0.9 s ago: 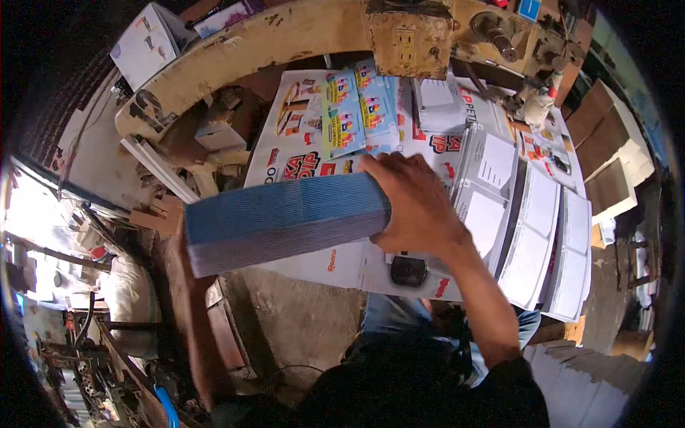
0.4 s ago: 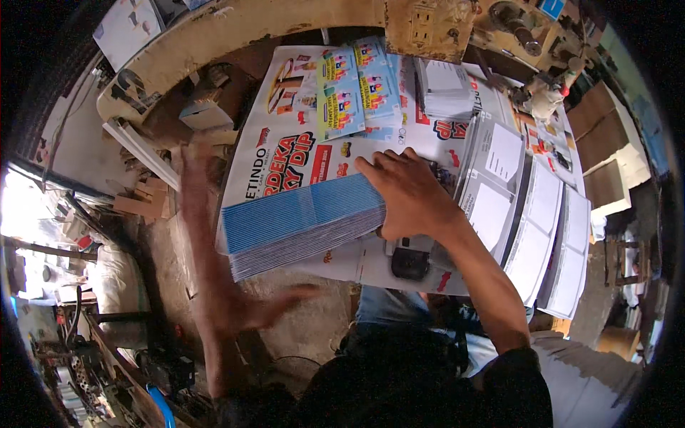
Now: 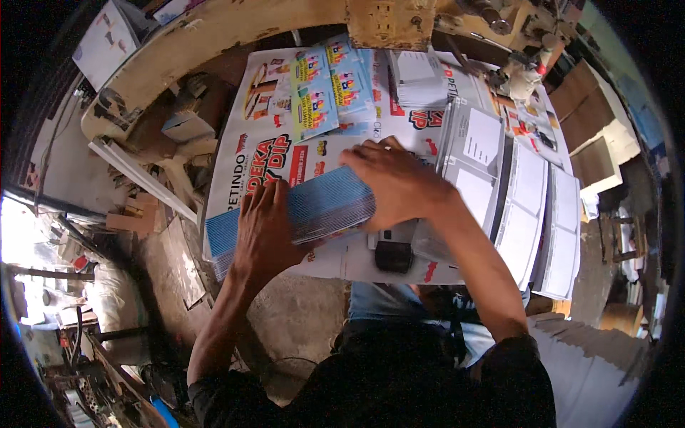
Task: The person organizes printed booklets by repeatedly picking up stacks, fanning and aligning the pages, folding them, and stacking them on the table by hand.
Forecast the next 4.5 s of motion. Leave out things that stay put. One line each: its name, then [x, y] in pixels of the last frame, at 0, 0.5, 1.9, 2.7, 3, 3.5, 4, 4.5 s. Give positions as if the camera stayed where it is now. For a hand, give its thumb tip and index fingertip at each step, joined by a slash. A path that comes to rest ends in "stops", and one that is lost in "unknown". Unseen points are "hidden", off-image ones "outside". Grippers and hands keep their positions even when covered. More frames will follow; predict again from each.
thick stack of blue folded booklets: [294, 217] [307, 186] [251, 189] [273, 201] [273, 204] [267, 210] [242, 155] [258, 168]
left hand: [316, 242]/[285, 183] [303, 234]/[263, 187] [281, 223]/[254, 192] [282, 226]/[251, 161] [256, 243]/[218, 175] [223, 255]/[186, 207] [204, 198]/[172, 90] [251, 225]/[238, 202]
right hand: [376, 223]/[348, 152] [389, 197]/[365, 116] [312, 257]/[340, 156] [306, 234]/[268, 149] [318, 222]/[279, 157] [310, 216]/[280, 157] [289, 233]/[304, 154] [308, 243]/[321, 164]

